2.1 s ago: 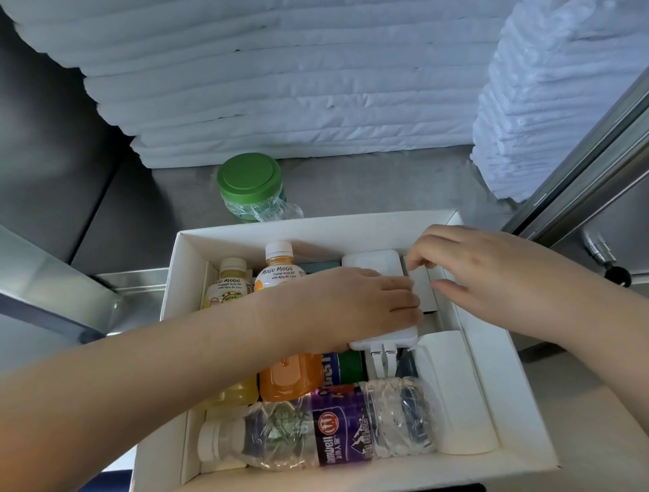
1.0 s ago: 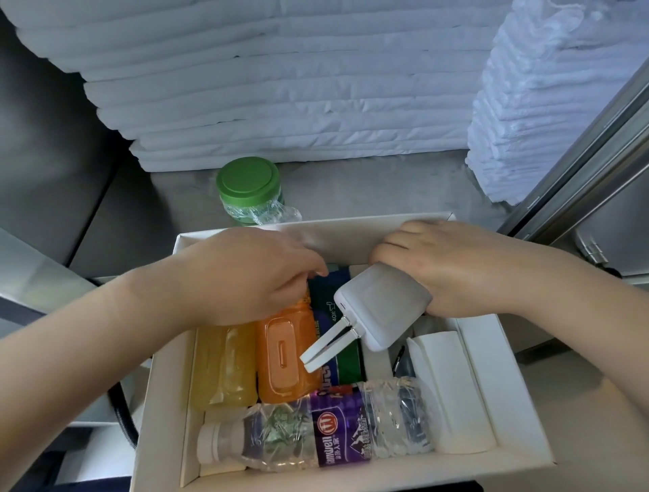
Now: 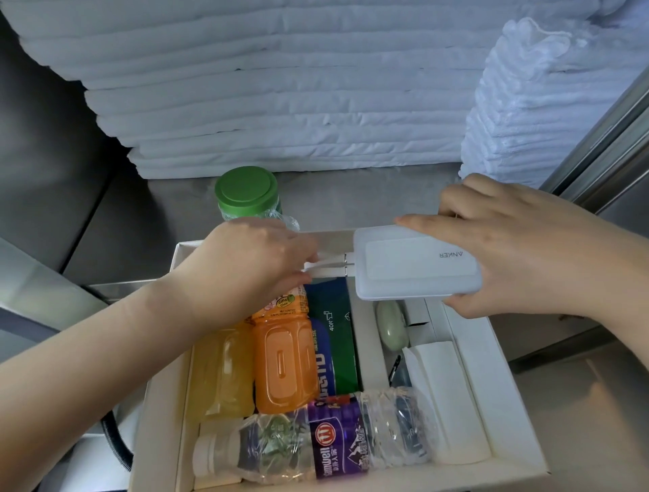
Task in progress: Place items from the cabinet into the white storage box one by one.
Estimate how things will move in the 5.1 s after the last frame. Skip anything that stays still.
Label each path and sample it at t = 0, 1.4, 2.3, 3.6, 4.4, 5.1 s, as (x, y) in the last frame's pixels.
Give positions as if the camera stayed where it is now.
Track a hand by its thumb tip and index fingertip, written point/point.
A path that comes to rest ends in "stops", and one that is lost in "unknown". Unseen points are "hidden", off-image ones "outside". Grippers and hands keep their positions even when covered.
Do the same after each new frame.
white power bank with cable loop: (417, 263) (382, 291) (377, 292) (343, 291) stops
jar with green lid: (248, 196) (248, 196) (248, 196) (262, 178) (359, 330) (353, 357)
left hand: (300, 278)/(300, 266) (347, 300)/(347, 277) (335, 286)/(345, 276) (249, 254)/(267, 223) stops
right hand: (454, 303)/(406, 224) (421, 295)/(406, 287) (377, 276)/(358, 270) (257, 201)/(247, 152) (370, 392)/(320, 309) (338, 365)/(313, 327)

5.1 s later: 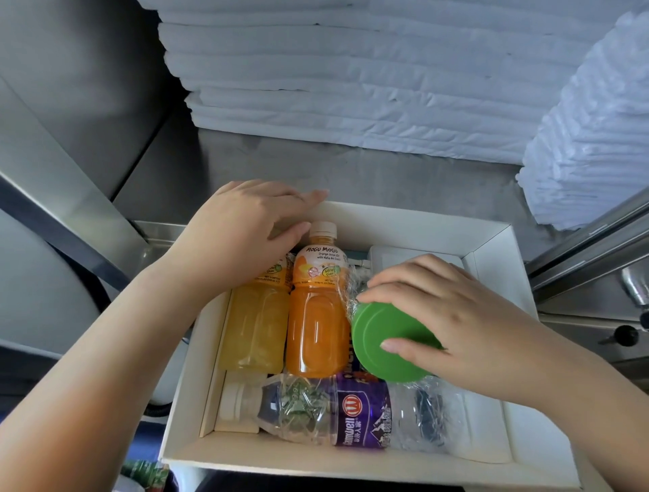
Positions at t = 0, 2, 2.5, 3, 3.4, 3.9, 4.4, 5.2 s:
white power bank with cable loop: (416, 268) (476, 331) (560, 429) outside hidden hidden hidden hidden
jar with green lid: (396, 337) (415, 337) (452, 392) (514, 438) outside hidden hidden hidden
white storage box: (367, 345) (356, 337) (381, 358) (394, 397) outside outside hidden outside
left hand: (304, 220)/(322, 188) (264, 380)/(239, 380) (244, 394)/(235, 431) (227, 372)/(220, 426) (342, 481)/outside unknown
right hand: (380, 342)/(357, 301) (547, 445)/(517, 444) (542, 413)/(536, 449) (641, 383)/(616, 447) outside unknown

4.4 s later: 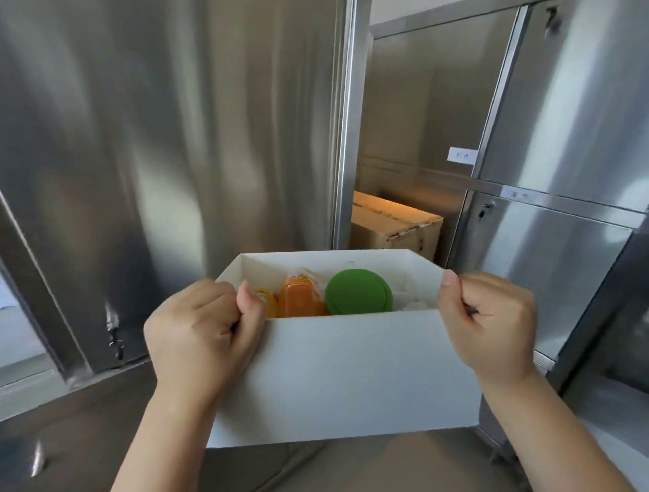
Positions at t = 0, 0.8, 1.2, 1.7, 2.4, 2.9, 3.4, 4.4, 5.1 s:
white power bank with cable loop: hidden hidden (469, 182) (444, 181) (423, 180) (405, 178) (383, 174) (361, 170) (361, 170)
jar with green lid: (358, 294) (470, 188) (463, 177) (443, 182) (419, 180) (400, 177) (377, 173) (354, 169) (355, 168)
white storage box: (343, 345) (459, 209) (457, 195) (439, 196) (415, 194) (396, 191) (374, 185) (353, 180) (352, 179)
left hand: (235, 277)/(228, 332) (424, 173)/(413, 201) (428, 171)/(422, 194) (425, 182)/(422, 201) (403, 195)/(395, 190) (385, 193)/(377, 188) (363, 187)/(356, 184) (343, 182)/(337, 177) (343, 184)/(338, 175)
right hand: (452, 266)/(475, 318) (514, 186)/(518, 212) (486, 172)/(493, 190) (457, 180)/(457, 195) (435, 187)/(431, 182) (415, 185)/(414, 180) (393, 179)/(392, 176) (370, 174)/(370, 171) (372, 184)/(371, 168)

